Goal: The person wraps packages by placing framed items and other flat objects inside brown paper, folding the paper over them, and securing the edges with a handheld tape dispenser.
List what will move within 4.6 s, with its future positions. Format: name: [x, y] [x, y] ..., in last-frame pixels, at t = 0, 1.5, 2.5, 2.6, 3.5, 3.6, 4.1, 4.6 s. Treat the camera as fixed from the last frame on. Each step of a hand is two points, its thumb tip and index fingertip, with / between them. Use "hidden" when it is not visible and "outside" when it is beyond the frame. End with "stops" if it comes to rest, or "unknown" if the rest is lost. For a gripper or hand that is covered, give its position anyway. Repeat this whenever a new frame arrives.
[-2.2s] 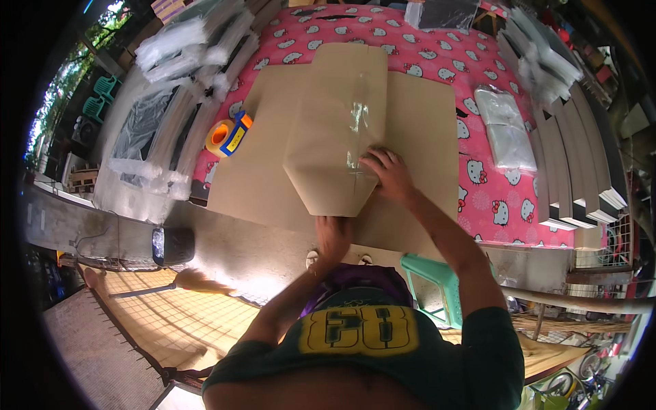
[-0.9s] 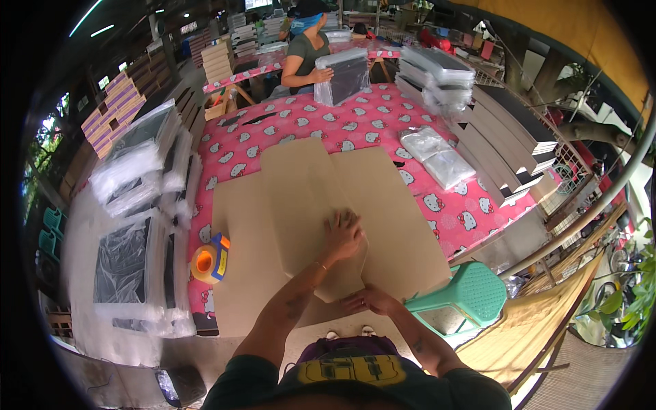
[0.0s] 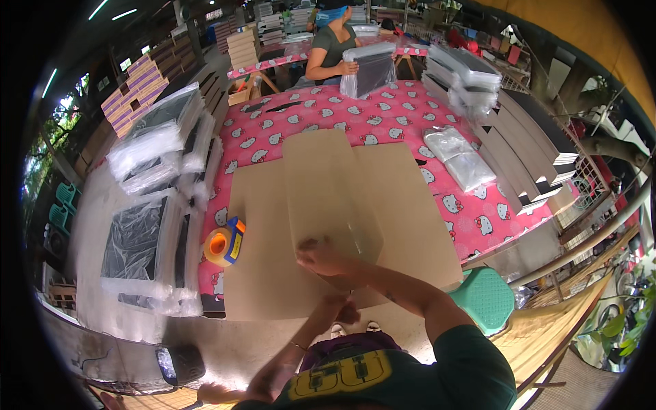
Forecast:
brown paper-wrapped package: [328, 205] [330, 198] [330, 191] [332, 189] [329, 196] [332, 193] [326, 196] [329, 198]
orange and blue tape dispenser: [223, 244] [223, 244] [223, 244] [223, 244] [226, 238] [246, 226] [347, 218] [264, 237]
left hand: [346, 297]/[355, 304] [330, 279]/[338, 265] [330, 248]/[334, 239] [334, 244]/[335, 235] [234, 240]/[227, 219] [243, 220]/[246, 201] [368, 215]/[365, 211] [284, 236]/[285, 233]
right hand: [301, 262]/[300, 251] [374, 264]/[364, 250] [362, 245]/[361, 233] [358, 245]/[361, 234] [352, 240]/[387, 228] [355, 237]/[391, 226] [353, 237]/[391, 227] [353, 237]/[376, 221]

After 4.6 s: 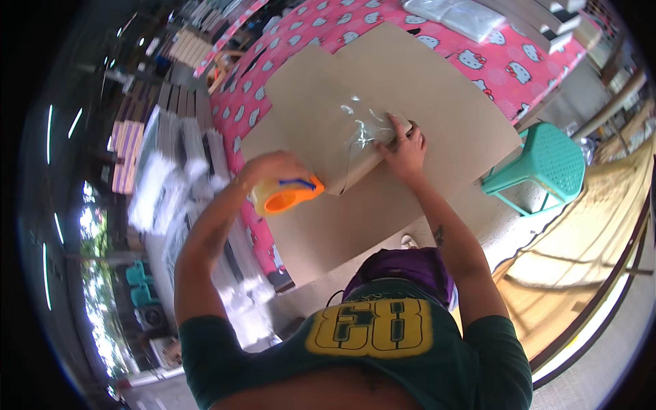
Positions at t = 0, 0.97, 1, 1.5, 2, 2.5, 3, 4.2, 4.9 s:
brown paper-wrapped package: [333, 118] [337, 116] [337, 116] [319, 102] [302, 96] [278, 115] [222, 229] [354, 139] [363, 129]
orange and blue tape dispenser: [285, 194] [280, 215] stops
left hand: [306, 180]/[308, 177] [303, 171]/[305, 169] [298, 164]/[300, 163] [257, 125]/[277, 115] [206, 137]/[218, 122] [191, 188]/[196, 182] [273, 263]/[222, 305] [340, 160]/[330, 139] [332, 150]/[326, 135]
right hand: [377, 144]/[392, 116] [376, 88]/[379, 80] [375, 81]/[379, 75] [351, 42]/[343, 57] outside/[326, 4] [328, 28]/[315, 45] [246, 161]/[243, 182] [402, 273]/[381, 251] [393, 190]/[395, 177]

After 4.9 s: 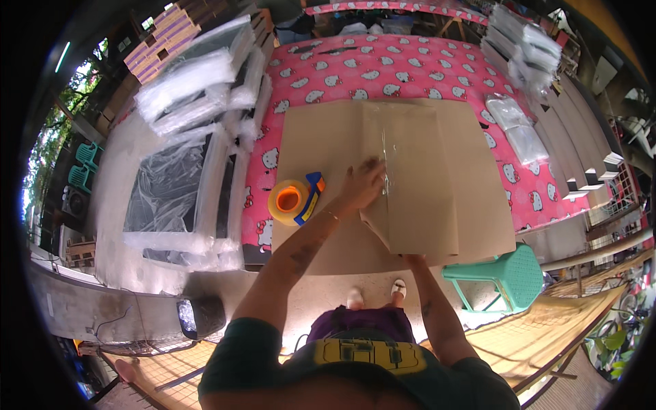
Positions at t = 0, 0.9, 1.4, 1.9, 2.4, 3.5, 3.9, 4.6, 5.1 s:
left hand: [381, 176]/[382, 161] [385, 263]/[381, 250] [453, 266]/[439, 243] [447, 263]/[441, 252] [442, 240]/[428, 227] [375, 199]/[373, 193] [374, 236]/[381, 237] [376, 225]/[397, 216] [375, 248]/[393, 229]
right hand: [396, 235]/[403, 225] [391, 228]/[397, 219] [451, 227]/[437, 208] [430, 223]/[427, 199] [425, 240]/[445, 215] [422, 255]/[416, 249] [369, 212]/[367, 196] [410, 227]/[407, 200] [419, 241]/[413, 221]

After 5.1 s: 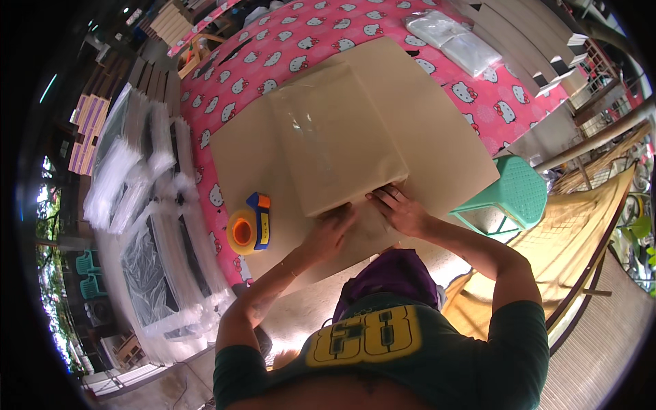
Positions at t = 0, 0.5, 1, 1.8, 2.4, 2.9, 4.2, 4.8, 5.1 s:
brown paper-wrapped package: [336, 138] [333, 134] [335, 131] [332, 130] [334, 134] [337, 111] [334, 136] [373, 141] [358, 127]
orange and blue tape dispenser: [248, 227] [248, 227] [248, 227] [248, 227] [251, 216] [367, 159] [243, 224] stops
left hand: [345, 237]/[354, 211] [349, 234]/[354, 210] [351, 220]/[350, 207] [346, 192]/[340, 189] [266, 225]/[240, 210] [385, 147]/[389, 128] [306, 195]/[288, 187] [309, 218]/[275, 184] [336, 172]/[319, 154]
right hand: [387, 211]/[371, 194] [398, 210]/[388, 187] [393, 206]/[382, 189] [368, 178]/[368, 163] [374, 182]/[404, 153] [369, 182]/[411, 156] [380, 179]/[395, 146] [443, 133]/[466, 68] [408, 122]/[411, 84]

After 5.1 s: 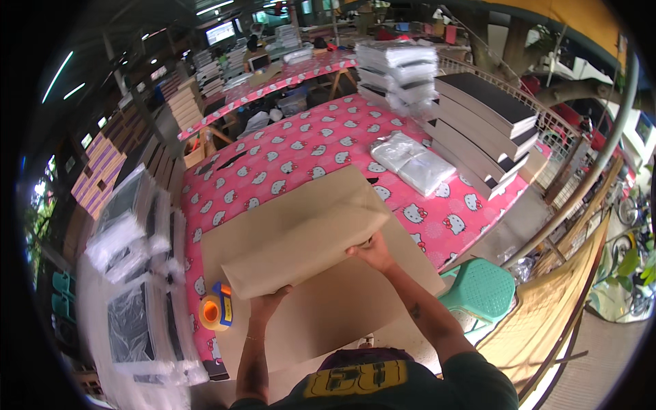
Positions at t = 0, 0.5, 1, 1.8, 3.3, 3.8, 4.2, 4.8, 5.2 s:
brown paper-wrapped package: [308, 254] [431, 166] [558, 106] [538, 120] [527, 150] [516, 149] [534, 158] [534, 158] hidden
flat brown paper sheets: [320, 282] [320, 282] [320, 282] [320, 282] [320, 282] [320, 282] [320, 282] [309, 263] [288, 263]
left hand: [291, 288]/[279, 272] [368, 219]/[377, 204] [555, 135]/[542, 113] [445, 237]/[447, 224] [445, 235]/[447, 223] [442, 238]/[443, 226] [382, 274]/[370, 273] [283, 349]/[283, 348] [278, 342]/[273, 342]
right hand: [345, 251]/[351, 219] [545, 218]/[526, 181] [580, 164]/[565, 156] [562, 151]/[553, 147] [531, 160]/[536, 168] [521, 158]/[525, 165] [513, 227]/[513, 228] [424, 279]/[421, 276] [408, 272]/[407, 266]

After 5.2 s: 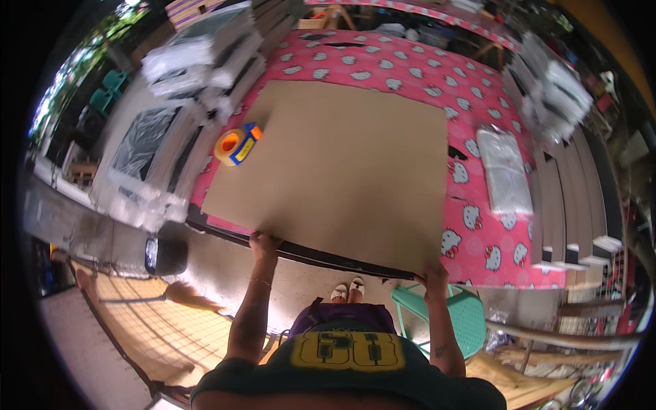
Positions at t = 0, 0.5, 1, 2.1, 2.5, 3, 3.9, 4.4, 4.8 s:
flat brown paper sheets: [338, 169] [313, 221] stops
bundle of plastic-wrapped black frames: [147, 143] [147, 143] [165, 146] [230, 94] [310, 139] [290, 140] [304, 139] [332, 133] [342, 172]
left hand: [273, 226]/[269, 223] [201, 214]/[200, 213] [119, 154]/[126, 160] [125, 104]/[123, 69] [234, 127]/[238, 91] [182, 38]/outside [268, 165]/[266, 142] [315, 148]/[314, 94] [360, 183]/[366, 143]
right hand: [427, 264]/[431, 258] [435, 215]/[446, 205] [195, 110]/[208, 123] [307, 179]/[308, 175] [404, 188]/[412, 179] [300, 149]/[303, 70] [299, 144]/[311, 80] [397, 171]/[428, 121] [420, 198]/[501, 130]

